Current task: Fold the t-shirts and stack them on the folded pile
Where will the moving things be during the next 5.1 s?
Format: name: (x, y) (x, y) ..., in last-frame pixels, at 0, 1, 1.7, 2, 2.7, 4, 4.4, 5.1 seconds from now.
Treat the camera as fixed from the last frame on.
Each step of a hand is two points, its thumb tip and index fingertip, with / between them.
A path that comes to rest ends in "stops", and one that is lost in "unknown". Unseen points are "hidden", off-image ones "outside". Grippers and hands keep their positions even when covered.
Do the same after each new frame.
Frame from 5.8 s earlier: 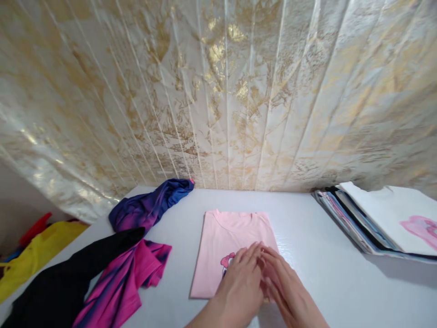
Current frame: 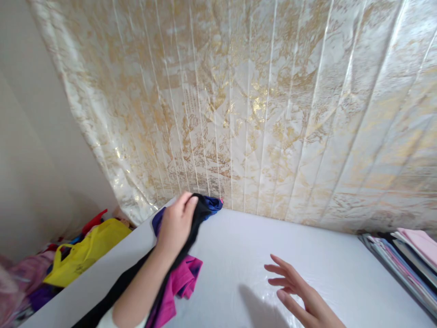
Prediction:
black elephant-print t-shirt: (130, 282) (250, 320) (275, 290) (263, 264) (268, 307) (271, 306) (266, 291) (270, 285)
left hand: (197, 203)/(200, 206) (209, 275)/(208, 280) (205, 202)/(201, 204) (235, 186)/(238, 179) (225, 279)/(234, 264) outside (234, 310)/(245, 288) outside
right hand: (282, 287)/(271, 257) (306, 286)/(299, 282) outside (338, 194)/(332, 188) (363, 325)/(359, 313) outside (294, 319)/(279, 297) outside

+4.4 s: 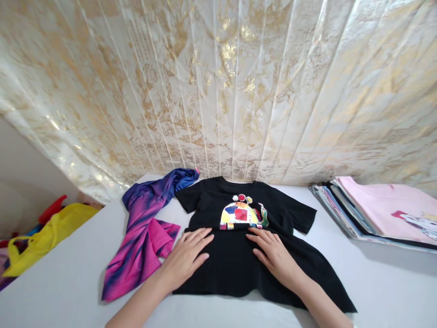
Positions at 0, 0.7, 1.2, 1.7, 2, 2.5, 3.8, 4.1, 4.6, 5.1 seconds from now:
black elephant-print t-shirt: (236, 237) (240, 232) (241, 235) (241, 233) (241, 232) (243, 234) (271, 196) (263, 176) (254, 195) (271, 161)
left hand: (206, 253)/(216, 237) (215, 276)/(217, 278) (218, 283)/(234, 280) (217, 270)/(227, 265) (208, 250)/(212, 258) (225, 271)/(232, 261) (212, 189)/(211, 192) (197, 132)/(183, 138) (199, 101)/(182, 112) (200, 141)/(180, 147)
right hand: (254, 249)/(244, 237) (256, 265)/(254, 274) (257, 273)/(255, 279) (284, 290)/(259, 262) (302, 252)/(294, 251) (291, 262)/(282, 257) (329, 188)/(321, 190) (367, 147)/(363, 162) (335, 105)/(332, 124) (389, 163)/(365, 164)

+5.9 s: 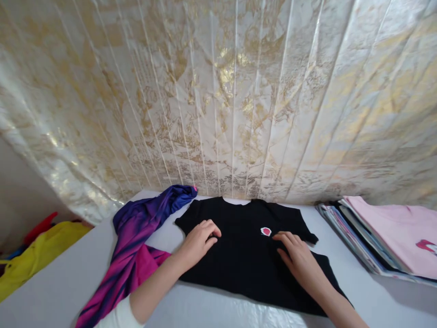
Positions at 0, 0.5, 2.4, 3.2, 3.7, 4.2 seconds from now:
black elephant-print t-shirt: (244, 253) (248, 254) (245, 253) (250, 261) (244, 309) (241, 290)
left hand: (214, 238)/(220, 237) (223, 256)/(226, 260) (114, 216)/(121, 203) (190, 276)/(194, 271) outside (210, 304)/(217, 273)
right hand: (282, 247)/(274, 240) (278, 253)/(271, 248) (291, 250)/(286, 241) (353, 322)/(347, 318) outside (242, 327)/(231, 284)

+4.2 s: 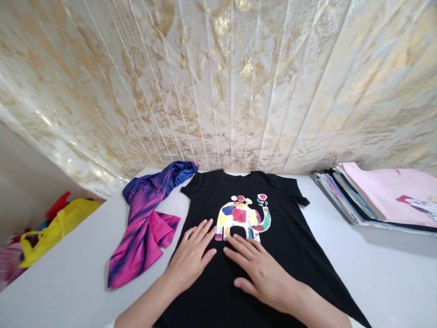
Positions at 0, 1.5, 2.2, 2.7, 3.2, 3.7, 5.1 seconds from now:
black elephant-print t-shirt: (239, 239) (244, 238) (246, 233) (238, 252) (239, 241) (237, 234) (239, 218)
left hand: (214, 249)/(219, 228) (230, 257)/(241, 241) (240, 267)/(250, 241) unknown
right hand: (240, 262)/(231, 235) (248, 223)/(238, 211) (251, 236)/(249, 218) (262, 290)/(249, 266) (266, 211)/(270, 200) (255, 191)/(252, 186) (259, 186)/(260, 179)

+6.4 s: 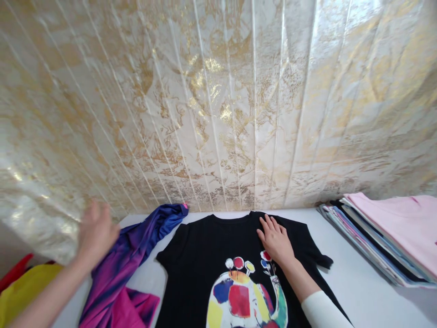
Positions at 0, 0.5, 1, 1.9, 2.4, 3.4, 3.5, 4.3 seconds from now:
right hand: (260, 230)/(261, 218) (261, 230)/(263, 219) (261, 230)/(263, 219) (260, 231)/(262, 219) (273, 230)/(272, 219) (303, 220)/(305, 221) (302, 214)/(303, 214) (295, 222)/(298, 224)

